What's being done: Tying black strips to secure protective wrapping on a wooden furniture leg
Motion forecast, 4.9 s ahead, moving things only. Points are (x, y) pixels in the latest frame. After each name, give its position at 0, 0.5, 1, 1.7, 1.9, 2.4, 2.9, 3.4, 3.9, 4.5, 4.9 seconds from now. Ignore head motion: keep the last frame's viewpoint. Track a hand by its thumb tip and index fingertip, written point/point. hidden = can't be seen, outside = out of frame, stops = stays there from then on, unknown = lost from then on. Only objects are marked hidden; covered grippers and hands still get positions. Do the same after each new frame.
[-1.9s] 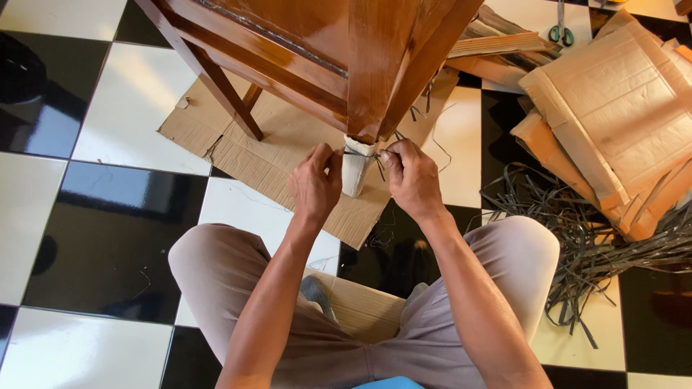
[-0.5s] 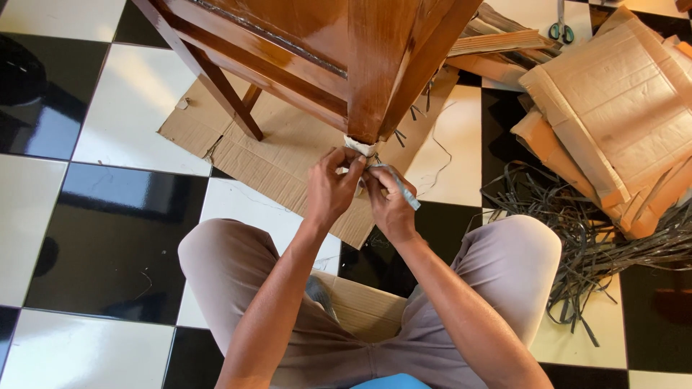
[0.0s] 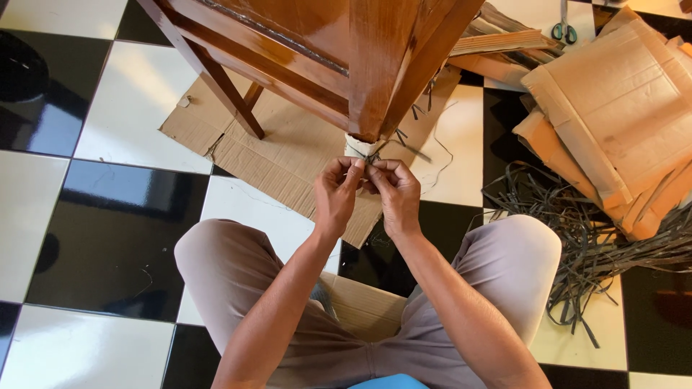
black plastic strip: hidden hidden hidden hidden hidden hidden (465, 210) (448, 206) (377, 187) (378, 197) (397, 170)
left hand: (362, 160)/(366, 164) (361, 169)/(359, 165) (354, 160)/(350, 159) (336, 143)/(336, 145) (340, 142)/(337, 141) (375, 178)/(372, 179) (406, 231)/(403, 226) (403, 231)/(401, 226) (372, 198)/(375, 203) (358, 199)/(359, 193) (346, 161)/(347, 146)
right hand: (369, 166)/(372, 164) (367, 173)/(360, 164) (361, 176)/(360, 168) (383, 176)/(381, 176) (379, 181)/(378, 180) (392, 202)/(391, 201) (436, 231)/(448, 221) (428, 225)/(430, 218) (382, 238)/(377, 233) (390, 201)/(389, 198) (406, 160)/(403, 157)

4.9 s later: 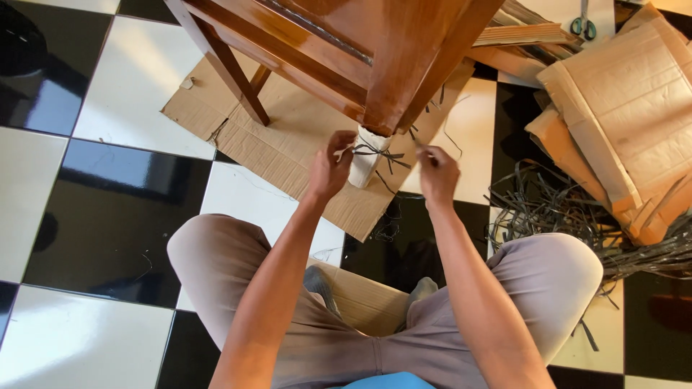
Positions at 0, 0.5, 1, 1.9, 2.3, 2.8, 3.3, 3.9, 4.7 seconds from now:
black plastic strip: (405, 162) (389, 164) (390, 174) (359, 187) (367, 171) stops
left hand: (353, 151)/(356, 135) (345, 152)/(346, 146) (346, 167)/(345, 167) (374, 172)/(369, 173) (371, 170)/(370, 168) (368, 172)/(367, 171) (367, 174)/(367, 169) (367, 169)/(364, 177) (363, 166)/(363, 166)
right hand: (415, 152)/(412, 149) (389, 159)/(384, 152) (392, 163)/(384, 160) (370, 185)/(365, 191) (370, 178)/(374, 170) (370, 179)/(374, 169) (374, 180)/(370, 169) (371, 174)/(370, 172) (376, 171)/(374, 168)

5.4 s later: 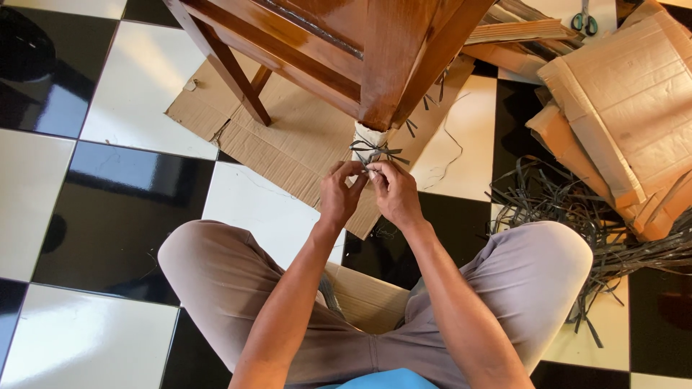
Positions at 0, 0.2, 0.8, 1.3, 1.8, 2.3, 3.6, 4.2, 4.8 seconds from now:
left hand: (368, 177)/(365, 171) (367, 176)/(362, 179) (353, 165)/(347, 175) (352, 168)/(345, 176) (366, 178)/(363, 183) (355, 154)/(360, 165) (360, 167)/(363, 171) (359, 162)/(358, 163) (360, 149)/(360, 155)
right hand: (372, 173)/(366, 168) (374, 172)/(368, 168) (385, 168)/(384, 165) (384, 169)/(382, 168) (370, 172)/(362, 164) (370, 169)/(365, 167) (364, 173)/(361, 167) (362, 175)/(362, 172) (366, 178)/(365, 178)

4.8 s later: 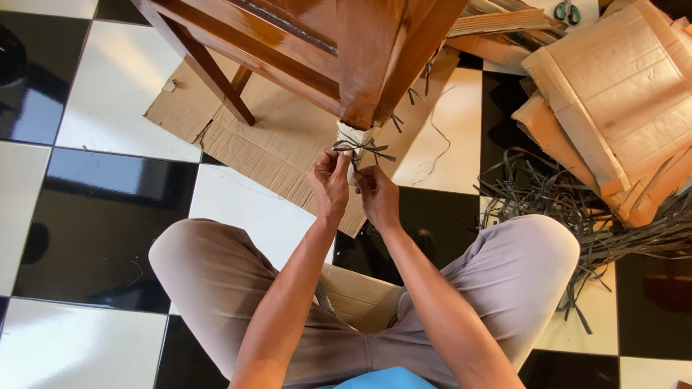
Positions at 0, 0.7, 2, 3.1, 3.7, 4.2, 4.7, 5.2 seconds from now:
black plastic strip: hidden hidden hidden (421, 172) (363, 189) (370, 158) (348, 166) (346, 186)
left hand: (348, 149)/(349, 155) (347, 155)/(347, 153) (394, 233)/(394, 232) (389, 192)/(392, 198) (340, 179)/(346, 179) (335, 159)/(343, 134) (333, 169)/(334, 166) (344, 175)/(342, 179)
right hand: (357, 177)/(356, 177) (361, 184)/(361, 187) (450, 229)/(461, 224) (409, 184)/(409, 172) (388, 198)/(390, 198) (376, 161)/(372, 152) (374, 163)/(371, 162) (363, 184)/(363, 183)

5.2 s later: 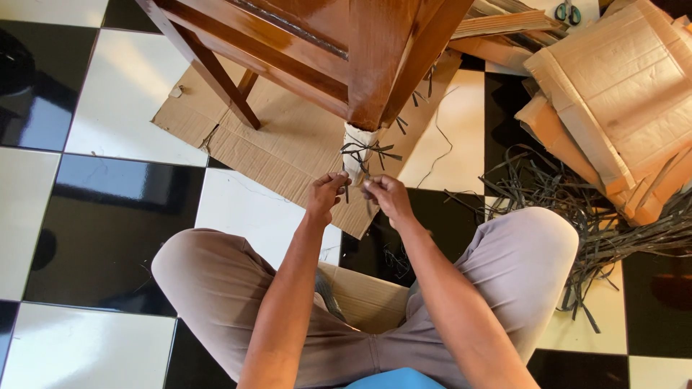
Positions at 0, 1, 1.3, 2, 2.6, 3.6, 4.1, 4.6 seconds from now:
left hand: (345, 174)/(344, 178) (353, 188)/(351, 179) (349, 192)/(353, 186) (328, 171)/(349, 177) (340, 171)/(353, 176) (337, 174)/(332, 180) (333, 175)/(329, 180) (335, 186)/(331, 187)

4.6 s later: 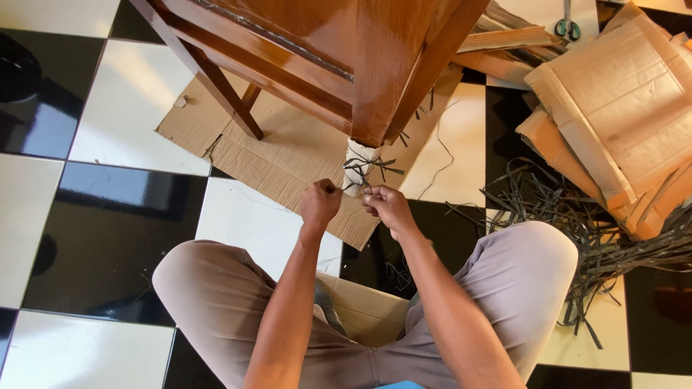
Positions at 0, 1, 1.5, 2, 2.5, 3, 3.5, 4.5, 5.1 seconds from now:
left hand: (339, 193)/(335, 194) (345, 177)/(352, 188) (353, 187)/(354, 191) (356, 190)/(356, 190) (354, 191)/(351, 191) (349, 182)/(348, 181) (355, 178)/(353, 175) (345, 191)/(351, 188) (400, 229)/(398, 229)
right hand: (366, 199)/(363, 193) (359, 196)/(357, 192) (359, 194)/(356, 194) (360, 194)/(359, 187) (357, 197)/(352, 194) (356, 200)/(356, 196) (361, 201)/(361, 200) (393, 218)/(391, 216) (460, 222)/(464, 211)

